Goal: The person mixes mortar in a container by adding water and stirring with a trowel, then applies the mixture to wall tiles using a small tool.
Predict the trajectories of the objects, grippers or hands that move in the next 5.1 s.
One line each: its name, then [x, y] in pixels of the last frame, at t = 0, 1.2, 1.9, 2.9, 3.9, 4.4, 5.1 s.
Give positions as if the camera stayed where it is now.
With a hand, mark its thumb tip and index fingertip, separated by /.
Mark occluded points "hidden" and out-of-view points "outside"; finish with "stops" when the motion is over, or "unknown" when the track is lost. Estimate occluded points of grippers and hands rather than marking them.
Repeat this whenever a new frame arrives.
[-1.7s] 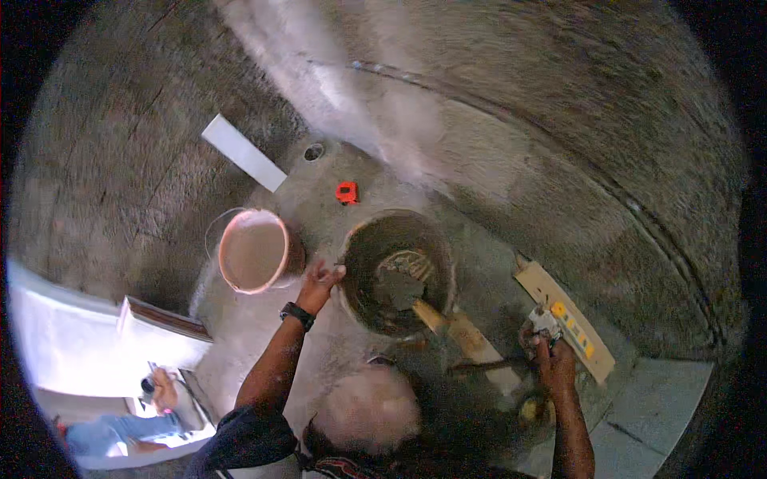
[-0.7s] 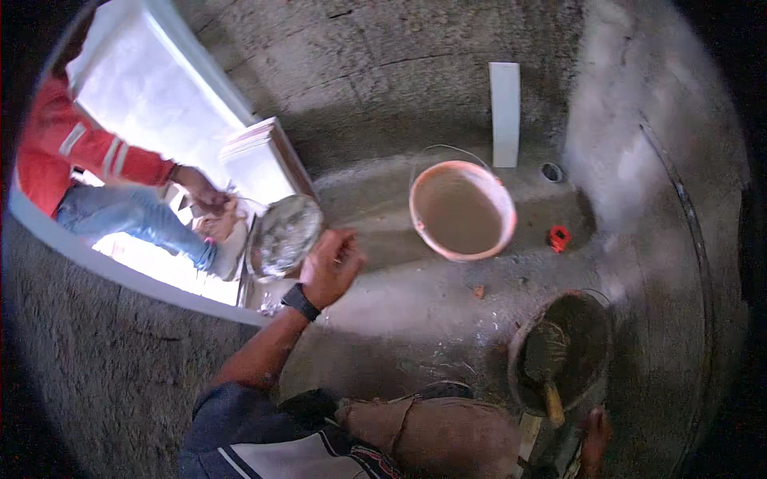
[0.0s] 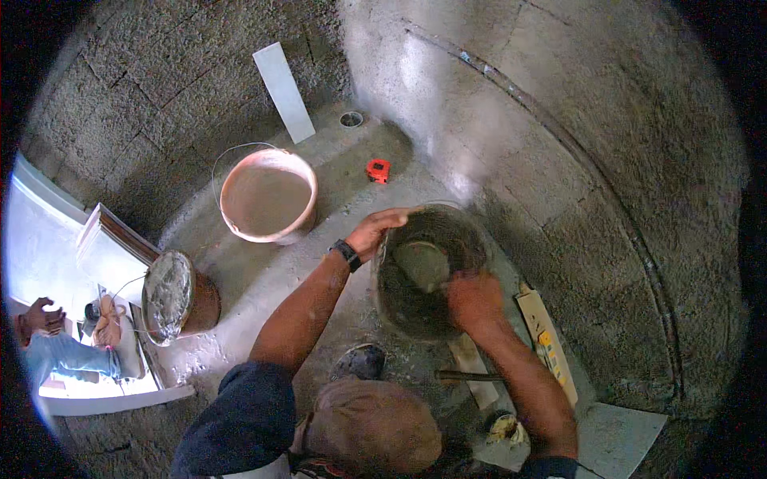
nearly empty mortar-stained bucket: [431, 273] [365, 291] [372, 302] [377, 298] [304, 297] [316, 283] [365, 288]
wooden-handled trowel: [431, 273] [353, 276] [351, 346] [375, 357] [305, 313] [187, 290] [235, 319]
left hand: [403, 221]/[415, 214] [322, 268]/[333, 245] [343, 289]/[357, 261] [346, 329]/[364, 305] [249, 306]/[251, 291] [263, 297]/[266, 286] [320, 298]/[319, 282]
right hand: [450, 306]/[460, 295] [367, 319]/[373, 303] [373, 371]/[375, 345] [388, 360]/[407, 357] [311, 385]/[311, 367] [215, 318]/[215, 307] [267, 344]/[270, 331]

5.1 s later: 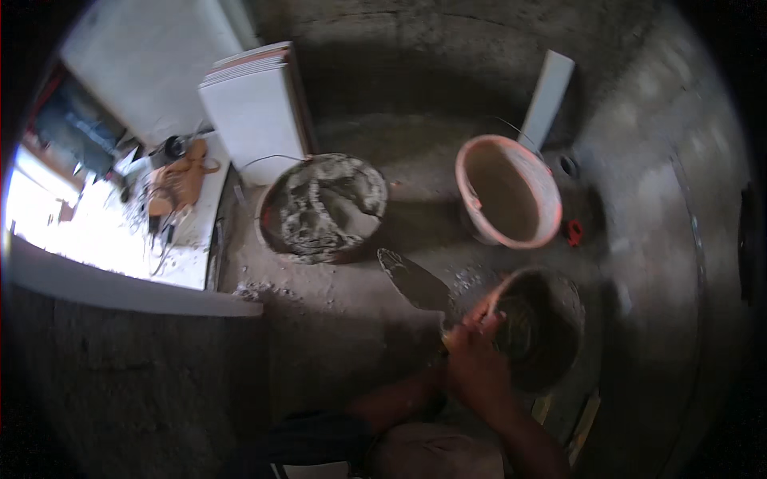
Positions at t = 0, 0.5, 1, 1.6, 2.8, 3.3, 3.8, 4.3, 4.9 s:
nearly empty mortar-stained bucket: [531, 329] [525, 316] [531, 338] [542, 336] [536, 331] [539, 331] [544, 337] [546, 339] [552, 340]
wooden-handled trowel: [422, 293] [548, 353] [502, 362] [493, 362] [498, 355] [514, 328] [486, 363] [511, 351] [489, 370]
left hand: [497, 317]/[498, 300] [491, 293]/[507, 266] [511, 308]/[534, 285] [521, 312]/[544, 287] [516, 305]/[535, 279] [517, 305]/[539, 284] [524, 315]/[546, 291] [525, 320]/[547, 296] [531, 330]/[553, 305]
right hand: [456, 345]/[469, 334] [532, 393]/[537, 384] [503, 384]/[519, 364] [495, 385]/[502, 370] [495, 387]/[497, 375] [496, 379]/[508, 357] [495, 392]/[503, 378] stops

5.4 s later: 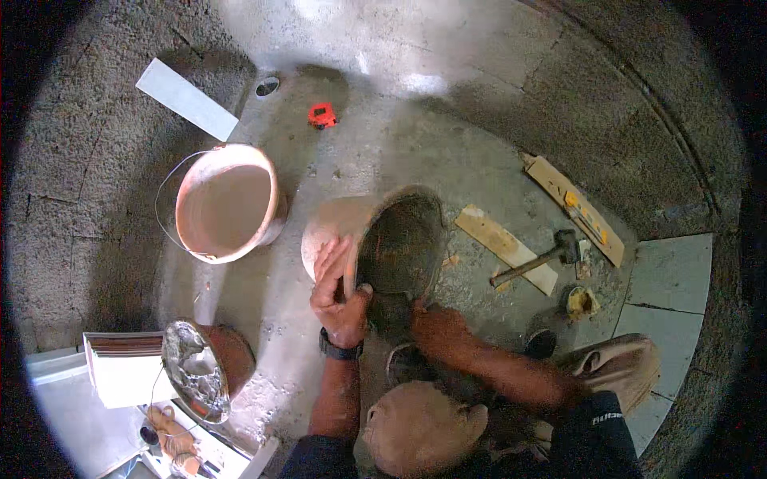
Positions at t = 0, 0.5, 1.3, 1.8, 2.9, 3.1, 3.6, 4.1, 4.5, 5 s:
nearly empty mortar-stained bucket: [375, 249] [376, 265] [316, 273] [350, 259] [360, 235] [368, 238] [367, 255] [318, 256] [355, 272] [376, 253]
wooden-handled trowel: [398, 311] [399, 310] [322, 305] [210, 356] [413, 185] [441, 226] [396, 327] [346, 290] [198, 345] [256, 363]
left hand: [364, 291]/[350, 247] [366, 312]/[356, 271] [267, 318]/[262, 296] [303, 286]/[295, 266] [354, 248]/[340, 206] [376, 256]/[374, 213] [361, 298]/[353, 270] [268, 297]/[259, 268] [302, 294]/[301, 266] [333, 279]/[328, 263]
right hand: [426, 321]/[426, 290] [421, 323]/[418, 302] [388, 375]/[363, 356] [265, 371]/[255, 357] [460, 229]/[466, 211] [459, 258]/[469, 242] [399, 343]/[404, 343] [388, 339]/[381, 339] [255, 372]/[243, 353] [310, 367]/[299, 356]

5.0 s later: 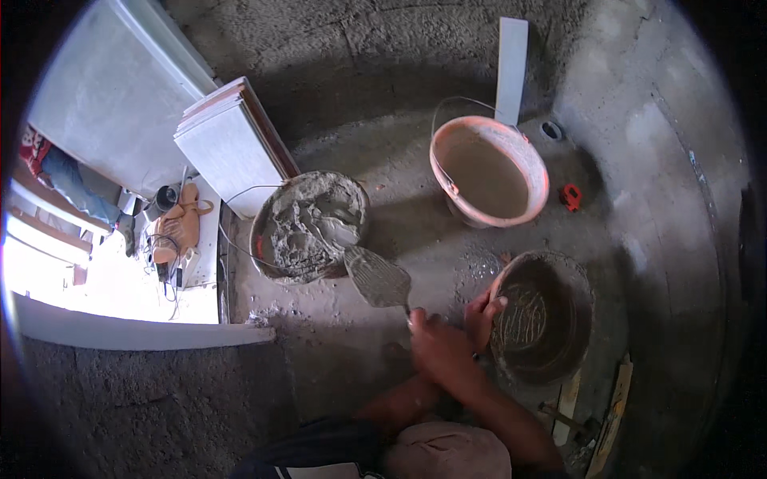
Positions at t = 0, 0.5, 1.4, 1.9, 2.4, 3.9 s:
nearly empty mortar-stained bucket: [541, 317] [541, 316] [558, 341] stops
wooden-handled trowel: [383, 285] [563, 364] [543, 326] [554, 337] [519, 357] [538, 380]
left hand: [500, 301]/[502, 287] [502, 293]/[516, 260] [531, 321]/[550, 287] unknown
right hand: [423, 335]/[425, 320] [551, 400]/[549, 400] [528, 373]/[538, 359] [533, 382]/[548, 364] [512, 395]/[519, 381] [522, 419]/[533, 402]

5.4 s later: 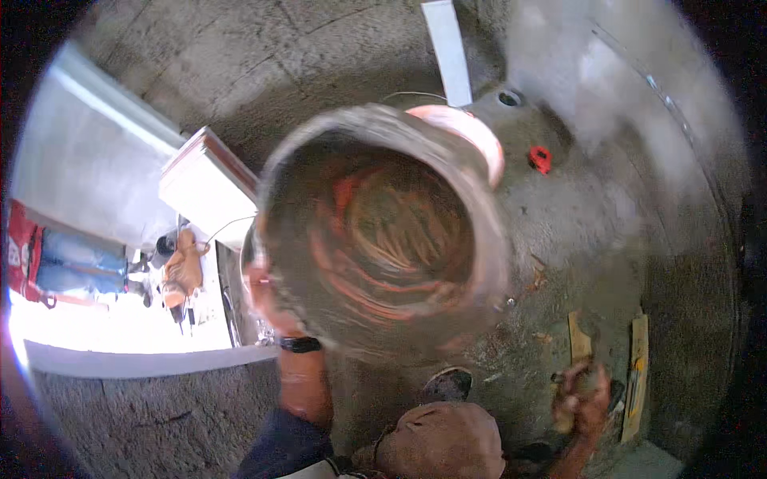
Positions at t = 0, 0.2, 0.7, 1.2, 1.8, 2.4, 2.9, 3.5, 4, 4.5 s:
nearly empty mortar-stained bucket: [383, 234] [207, 217] [111, 225] [97, 252] [99, 254] [81, 252] hidden hidden hidden hidden
bucket full of mortar: [248, 251] [248, 251] [248, 251] [248, 251] [248, 251] [248, 251] [248, 251] [347, 258] [557, 296] [559, 302]
wooden-handled trowel: [578, 347] [449, 281] [329, 252] [352, 251] [454, 310] [497, 316] [506, 290] [629, 269] [681, 296] [650, 266]
left hand: [257, 275]/[255, 254] [134, 292]/[139, 270] [72, 247]/[74, 232] [60, 255]/[66, 241] [57, 258]/[67, 246] [84, 263]/[98, 256] [221, 226]/[245, 234] [307, 188]/[359, 222] [624, 270]/[623, 291] [537, 246]/[534, 251]
right hand: [563, 399]/[572, 365] [461, 345]/[459, 316] [375, 283]/[372, 273] [382, 296]/[387, 283] [472, 325]/[482, 327] [512, 345]/[525, 349] [520, 342]/[527, 335] [614, 325]/[617, 323] [656, 342]/[659, 343] [644, 326]/[656, 312]

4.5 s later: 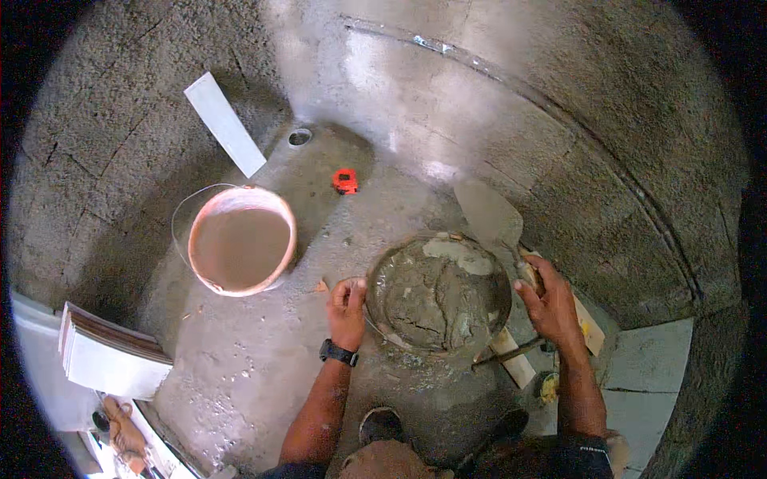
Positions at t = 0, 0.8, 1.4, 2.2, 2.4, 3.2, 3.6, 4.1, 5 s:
wooden-handled trowel: [495, 225] [516, 284] [510, 275] [498, 285] [497, 289] [479, 287] [429, 312] [461, 284] [457, 321]
left hand: [360, 280]/[364, 283] [349, 283]/[362, 283] [356, 286]/[362, 285] [355, 288]/[343, 268] [362, 287]/[349, 260] [364, 280]/[376, 283] stops
right hand: [521, 285]/[530, 261] [548, 294]/[545, 290] [541, 304]/[550, 287] [526, 300]/[535, 281] [523, 309]/[536, 293] [529, 321]/[536, 295] [465, 352]/[465, 332] [532, 329]/[537, 299] [519, 359]/[517, 330]

